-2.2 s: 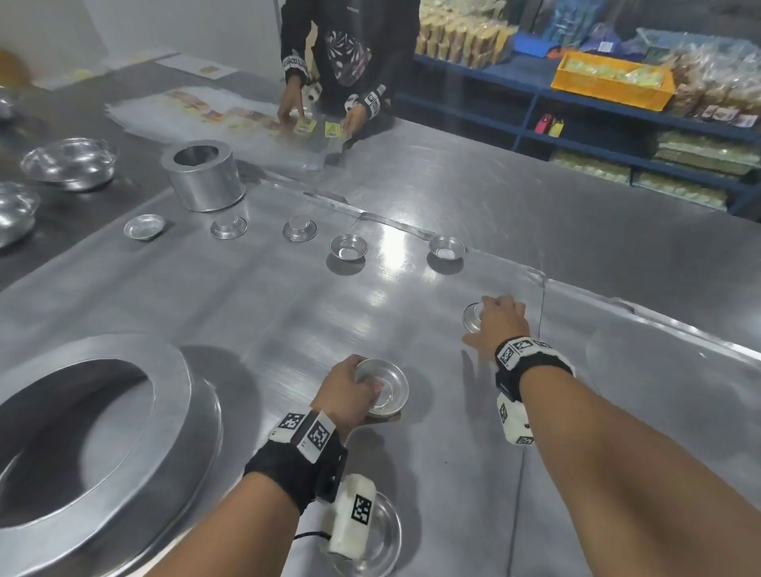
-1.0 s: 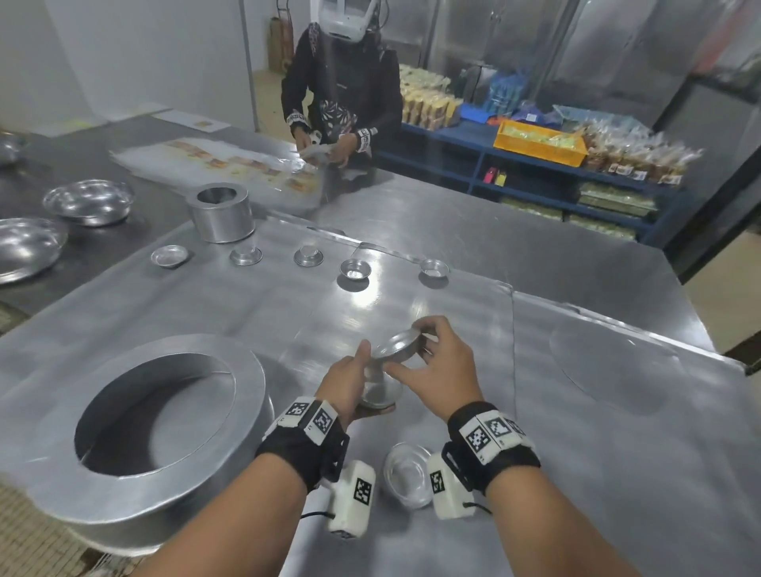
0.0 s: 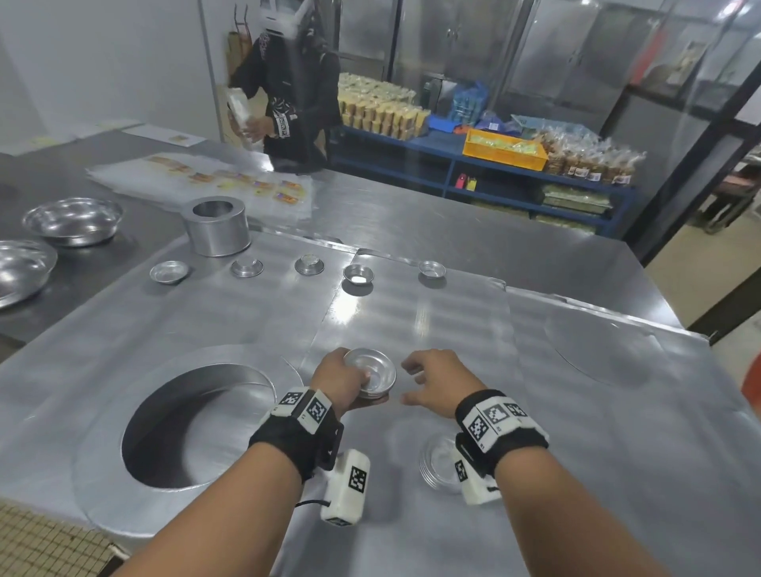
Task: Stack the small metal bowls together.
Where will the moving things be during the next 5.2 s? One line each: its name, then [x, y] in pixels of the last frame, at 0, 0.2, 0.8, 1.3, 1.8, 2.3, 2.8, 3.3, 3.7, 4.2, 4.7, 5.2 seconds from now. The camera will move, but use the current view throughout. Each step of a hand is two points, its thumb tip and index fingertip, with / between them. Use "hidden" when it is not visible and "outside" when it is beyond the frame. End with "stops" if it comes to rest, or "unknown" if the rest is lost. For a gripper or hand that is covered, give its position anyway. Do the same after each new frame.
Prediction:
stack of small metal bowls: [370, 374] [372, 364] [381, 324] [384, 318] [370, 317] [319, 322] [277, 329] [277, 321] [290, 317] [287, 313] [262, 317] [217, 308]
small metal bowl: [370, 370] [372, 361] [381, 321] [384, 317] [370, 315] [319, 319] hidden hidden hidden hidden hidden hidden
small metal bowl: [432, 270] [432, 270] [432, 270] [428, 269] [410, 273] [339, 286] [274, 319] [276, 316] [290, 313] [286, 308] [261, 311] hidden
small metal bowl: [358, 275] [358, 275] [358, 275] [358, 275] [358, 275] [358, 275] [358, 275] [358, 275] [358, 275] [353, 274] [302, 266] [225, 282]
left hand: [365, 382]/[369, 364] [368, 371]/[371, 354] [379, 328]/[380, 315] [383, 318]/[382, 309] [366, 321]/[368, 309] [317, 280]/[327, 306] [272, 332]/[279, 320] [267, 328]/[278, 310] [283, 324]/[291, 308] [282, 320]/[289, 306] [261, 316]/[262, 309] [221, 280]/[225, 291]
right hand: [398, 399]/[402, 365] [416, 372]/[421, 348] [435, 294]/[442, 288] [415, 275]/[435, 267] [397, 285]/[417, 270] [316, 307]/[336, 273] [245, 345]/[276, 295] [320, 321]/[324, 298] [345, 282]/[361, 286] [344, 286]/[355, 279] [288, 280]/[305, 262] [199, 302]/[224, 272]

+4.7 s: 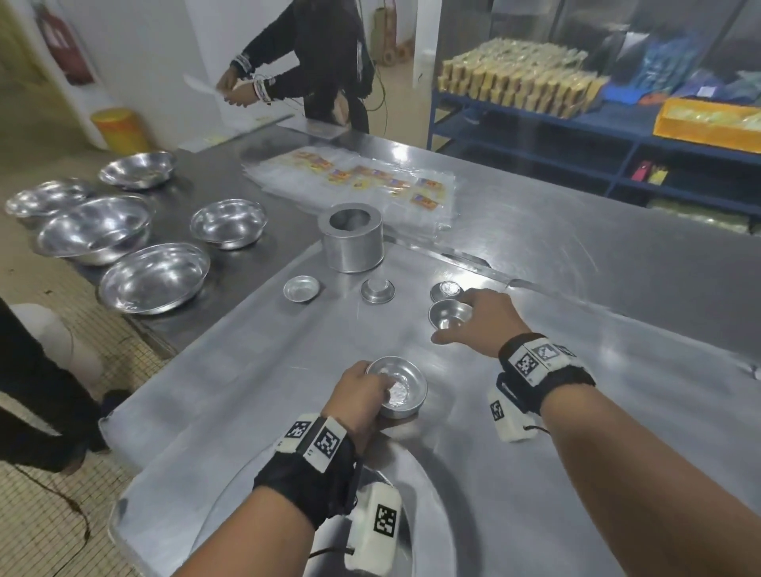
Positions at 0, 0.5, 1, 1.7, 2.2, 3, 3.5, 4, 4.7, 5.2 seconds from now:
stack of small metal bowls: [397, 388] [348, 381] [327, 366] [337, 340] [331, 335] [281, 362] [247, 373] [253, 363] [255, 350] [246, 361]
small metal bowl: [449, 314] [361, 353] [329, 359] [340, 339] [334, 334] [287, 358] hidden hidden hidden hidden
small metal bowl: [446, 290] [446, 290] [446, 290] [446, 290] [444, 292] [353, 281] [250, 334] [250, 354] [259, 348] [249, 360]
left hand: [396, 389]/[398, 375] [357, 349]/[358, 354] [321, 370]/[330, 353] [328, 347]/[339, 331] [323, 340]/[333, 327] [272, 372]/[285, 352] [244, 325]/[269, 340] [242, 367]/[263, 352] [250, 346]/[258, 338] [232, 354]/[241, 346]
right hand: [432, 337]/[453, 309] [330, 390]/[361, 338] [297, 408]/[326, 330] [425, 308]/[436, 295] [440, 293]/[460, 289] [332, 299]/[363, 264] [232, 366]/[262, 324] [211, 387]/[244, 362] [339, 311]/[350, 299] [359, 298]/[380, 284]

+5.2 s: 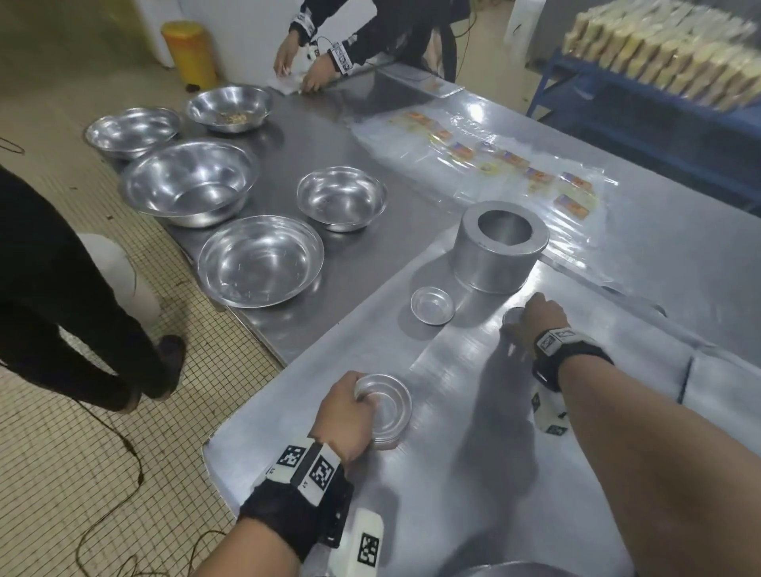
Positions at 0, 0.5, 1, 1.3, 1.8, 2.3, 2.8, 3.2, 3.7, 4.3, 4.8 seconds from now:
stack of small metal bowls: [383, 409] [372, 431] [348, 470] [348, 479] [331, 466] [315, 438] [314, 400] [299, 405] [289, 418] [387, 484] outside
small metal bowl: [383, 404] [372, 425] [349, 461] [351, 465] hidden hidden hidden hidden hidden hidden hidden
small metal bowl: [516, 321] [501, 340] [430, 355] [359, 434] [332, 446] [322, 421] [319, 393] [305, 399] [297, 405] hidden hidden
small metal bowl: [432, 306] [432, 306] [432, 306] [432, 306] [432, 306] [432, 306] [426, 303] [421, 301] [361, 326] [400, 442] outside
left hand: [367, 397]/[376, 385] [350, 421]/[364, 409] [344, 453]/[349, 439] [329, 394]/[353, 415] [330, 459]/[336, 425] [306, 428]/[315, 409] [308, 394]/[314, 380] [295, 399]/[300, 385] [292, 394]/[297, 392] [403, 460]/[401, 446] outside
right hand: [502, 331]/[528, 316] [487, 346]/[522, 328] [408, 384]/[445, 335] [347, 488]/[383, 417] [318, 537]/[337, 435] [379, 419]/[391, 375] [410, 325]/[432, 306] [401, 313]/[423, 307] [337, 361]/[365, 318] [372, 522]/[398, 398] outside

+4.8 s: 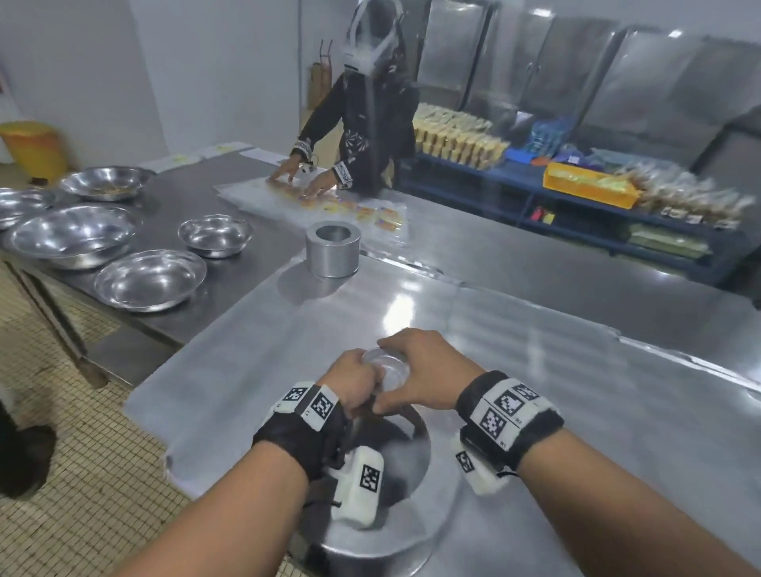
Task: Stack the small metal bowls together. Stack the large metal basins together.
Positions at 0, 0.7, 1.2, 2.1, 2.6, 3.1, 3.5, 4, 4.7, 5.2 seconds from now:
stack of small metal bowls: [385, 375] [542, 506] [537, 513] [542, 333] [540, 287] stops
stack of small metal bowls: hidden [620, 547] [614, 538] [597, 343] [582, 289] [578, 288] [581, 304] stops
small metal bowl: [385, 368] [549, 504] [543, 510] [544, 329] [542, 284] stops
large round metal ring pan: [375, 476] [375, 476] [375, 476] [375, 476] [375, 476] [375, 476] [375, 476] [375, 476] [375, 476] [360, 464]
left hand: [378, 377]/[385, 368] [527, 503]/[539, 487] [519, 501]/[522, 500] [536, 337]/[538, 330] [534, 285]/[531, 287] [540, 287]/[529, 290] [535, 285]/[527, 286] [535, 268]/[527, 269] [396, 362]/[384, 347] [311, 429]/[294, 419]
right hand: [372, 409]/[376, 341] [600, 525]/[596, 475] [619, 549]/[616, 549] [590, 363]/[591, 362] [579, 305]/[582, 306] [568, 295]/[578, 308] [576, 299]/[584, 305] [568, 288]/[574, 295] [462, 370]/[465, 354] [426, 433]/[443, 432]

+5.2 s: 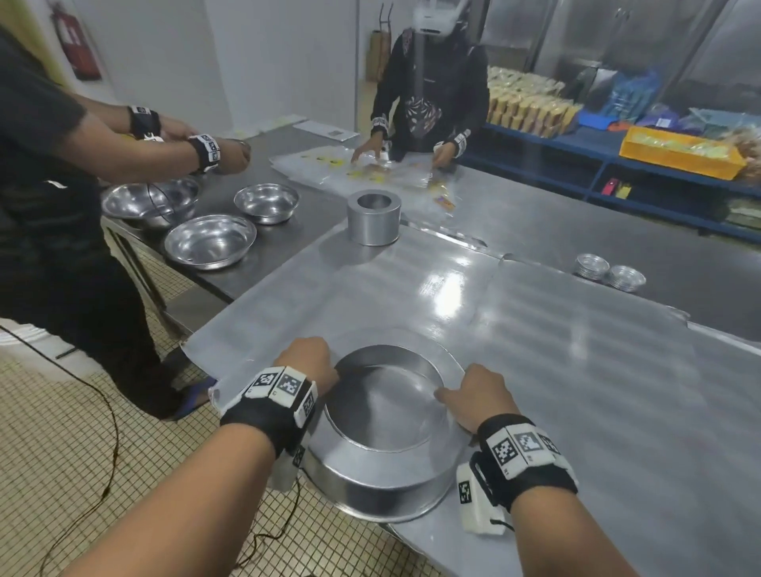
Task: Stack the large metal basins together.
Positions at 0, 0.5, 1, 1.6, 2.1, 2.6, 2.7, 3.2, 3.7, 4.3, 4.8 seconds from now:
large round metal ring pan: [383, 419] [397, 395] [491, 335] [580, 354] [547, 433] [536, 471] [534, 471] [517, 468] [507, 479] stops
left hand: [332, 375]/[318, 366] [344, 360]/[330, 340] [435, 322]/[408, 289] [496, 312]/[517, 330] [490, 372]/[506, 366] [488, 429]/[515, 417] [487, 433]/[523, 424] [494, 413]/[482, 423] [658, 387]/[626, 385] outside outside
right hand: [441, 390]/[459, 391] [452, 375]/[480, 364] [558, 370]/[605, 360] [691, 431]/[732, 408] [691, 495]/[710, 476] [703, 555]/[698, 529] [702, 559]/[695, 529] [702, 551]/[698, 542] [708, 510]/[726, 529] outside outside

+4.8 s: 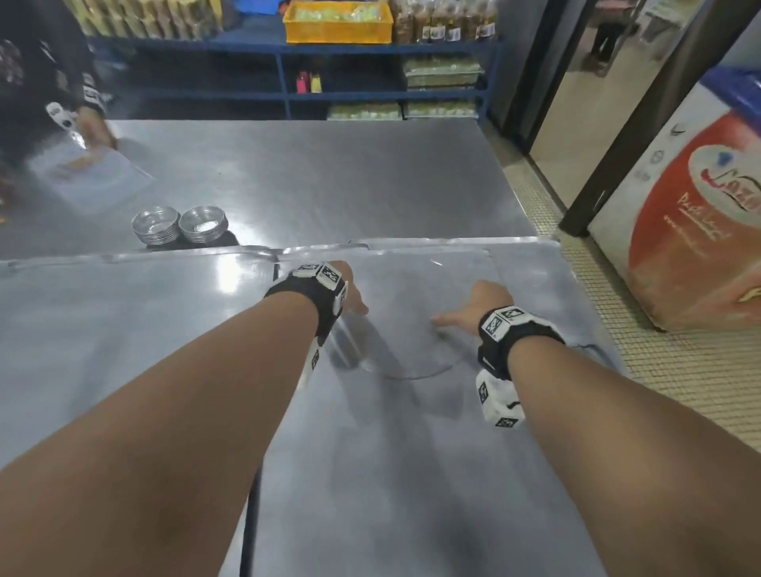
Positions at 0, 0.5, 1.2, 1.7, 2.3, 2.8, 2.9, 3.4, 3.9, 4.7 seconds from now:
large round metal ring pan: outside outside outside outside outside outside outside outside [121, 564] [185, 444]
large flat metal disc: [410, 315] [406, 318] [402, 286] [190, 215] outside outside outside outside outside outside
left hand: [358, 321]/[341, 297] [374, 317]/[339, 310] [367, 290]/[322, 275] [113, 255]/[38, 203] outside outside outside outside outside outside
right hand: [421, 321]/[464, 312] [430, 317]/[467, 288] [427, 300]/[480, 258] [248, 270]/[347, 225] outside outside outside outside outside outside

